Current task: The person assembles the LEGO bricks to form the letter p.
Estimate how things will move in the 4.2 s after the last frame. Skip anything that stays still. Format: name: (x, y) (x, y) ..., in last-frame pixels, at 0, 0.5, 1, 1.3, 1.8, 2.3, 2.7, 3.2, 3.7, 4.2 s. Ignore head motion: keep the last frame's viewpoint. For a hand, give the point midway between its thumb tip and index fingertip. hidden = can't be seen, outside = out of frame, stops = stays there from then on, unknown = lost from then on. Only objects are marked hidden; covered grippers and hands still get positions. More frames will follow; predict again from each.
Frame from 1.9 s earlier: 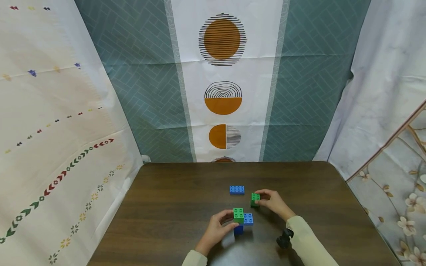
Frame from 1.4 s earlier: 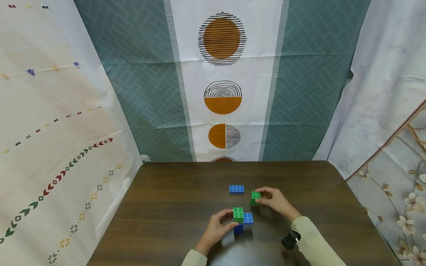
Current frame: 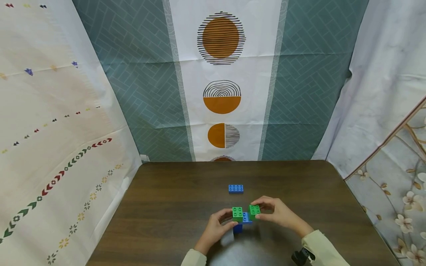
right hand: (252, 211) (250, 213) (249, 213) (249, 213) (247, 207) (247, 191) (245, 182) (242, 184) (240, 188) (240, 191)

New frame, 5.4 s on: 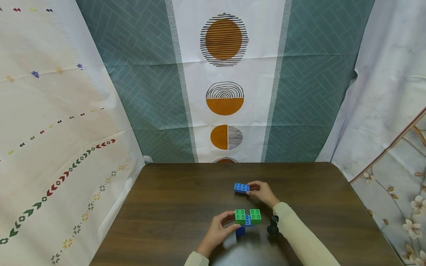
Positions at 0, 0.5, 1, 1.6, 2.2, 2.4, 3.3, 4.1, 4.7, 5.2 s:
long light blue LEGO brick: (242, 188) (244, 187) (245, 189) (245, 196) (246, 206) (246, 208) (245, 212) stops
right hand: (245, 189) (248, 189) (250, 191) (251, 196) (252, 206) (251, 209) (249, 212) (245, 212) stops

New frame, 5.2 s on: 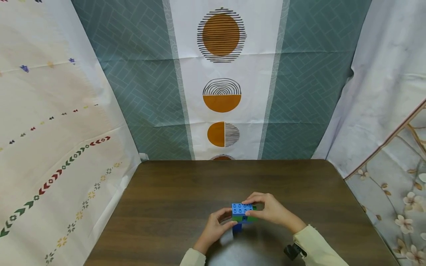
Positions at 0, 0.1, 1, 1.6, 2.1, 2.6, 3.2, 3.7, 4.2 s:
small green LEGO brick: (252, 218) (252, 218) (252, 218) (252, 218) (252, 218) (254, 214) (254, 212) (252, 205) (249, 194)
long light blue LEGO brick: (242, 210) (242, 210) (242, 210) (242, 210) (242, 210) (242, 210) (242, 209) (241, 199) (238, 186)
blue and green LEGO stack: (238, 222) (238, 222) (238, 222) (238, 222) (238, 222) (238, 223) (238, 222) (237, 217) (235, 208)
left hand: (235, 217) (235, 217) (234, 216) (235, 217) (234, 219) (232, 219) (231, 218) (231, 210) (227, 198)
right hand: (242, 210) (242, 210) (242, 210) (249, 208) (255, 211) (255, 212) (255, 211) (254, 202) (250, 190)

